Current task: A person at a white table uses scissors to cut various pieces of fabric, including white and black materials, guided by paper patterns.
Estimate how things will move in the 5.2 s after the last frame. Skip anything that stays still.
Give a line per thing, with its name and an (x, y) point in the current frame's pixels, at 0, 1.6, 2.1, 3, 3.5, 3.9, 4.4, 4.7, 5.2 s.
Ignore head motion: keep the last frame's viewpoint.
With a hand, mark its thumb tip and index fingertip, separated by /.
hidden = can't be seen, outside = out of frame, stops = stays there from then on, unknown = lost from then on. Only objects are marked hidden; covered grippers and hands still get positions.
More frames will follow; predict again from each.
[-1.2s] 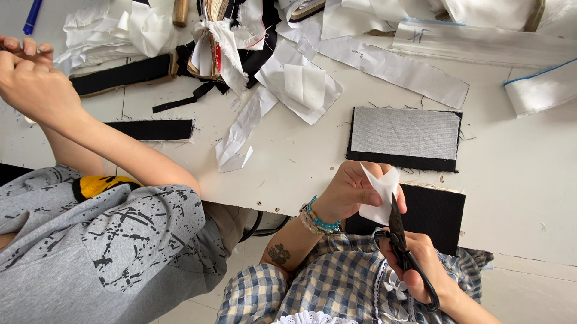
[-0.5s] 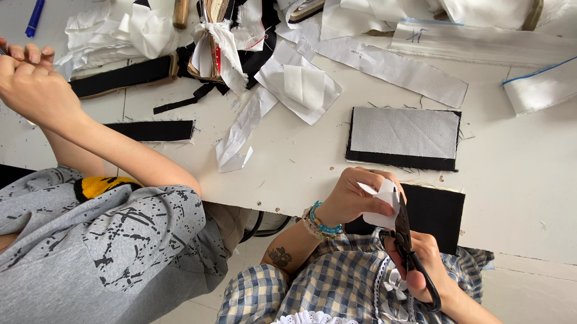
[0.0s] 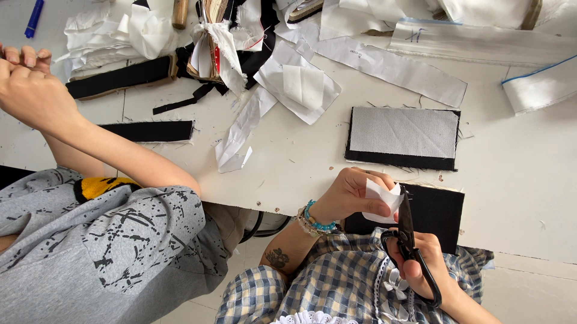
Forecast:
black-handled scissors: (407, 241) hidden (547, 143) stops
narrow white fabric strip: (384, 200) (310, 125) (299, 117) (374, 162) (407, 150) (400, 154) stops
small white fabric offcut: hidden hidden (306, 111) (326, 123) stops
left hand: (389, 212)/(385, 208) (291, 126)/(292, 112) (291, 117)/(286, 115) (374, 164)/(366, 162) (373, 151)/(371, 148) (368, 154)/(358, 146) (357, 145)/(356, 145) (356, 147)/(350, 140) (356, 150)/(349, 141)

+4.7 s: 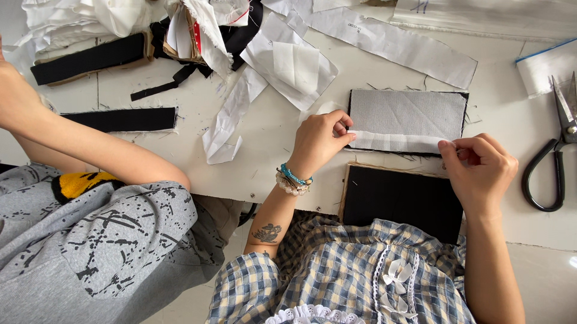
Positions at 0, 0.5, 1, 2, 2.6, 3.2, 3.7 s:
black-handled scissors: (567, 135) (567, 135) (567, 135) (567, 135) (567, 135) outside (460, 235)
narrow white fabric strip: (397, 142) (398, 143) (404, 145) (418, 159) (418, 145) (412, 156) (404, 174)
left hand: (354, 136)/(348, 129) (354, 139)/(347, 130) (354, 139)/(346, 127) (415, 179)/(424, 133) (424, 150)/(437, 149) (422, 161)/(423, 160) (422, 185)/(424, 181)
right hand: (448, 141)/(452, 149) (444, 144)/(451, 150) (469, 143)/(471, 165) (436, 162)/(443, 165) (553, 199)/outside (525, 253)/(547, 221) (418, 282)/(443, 216)

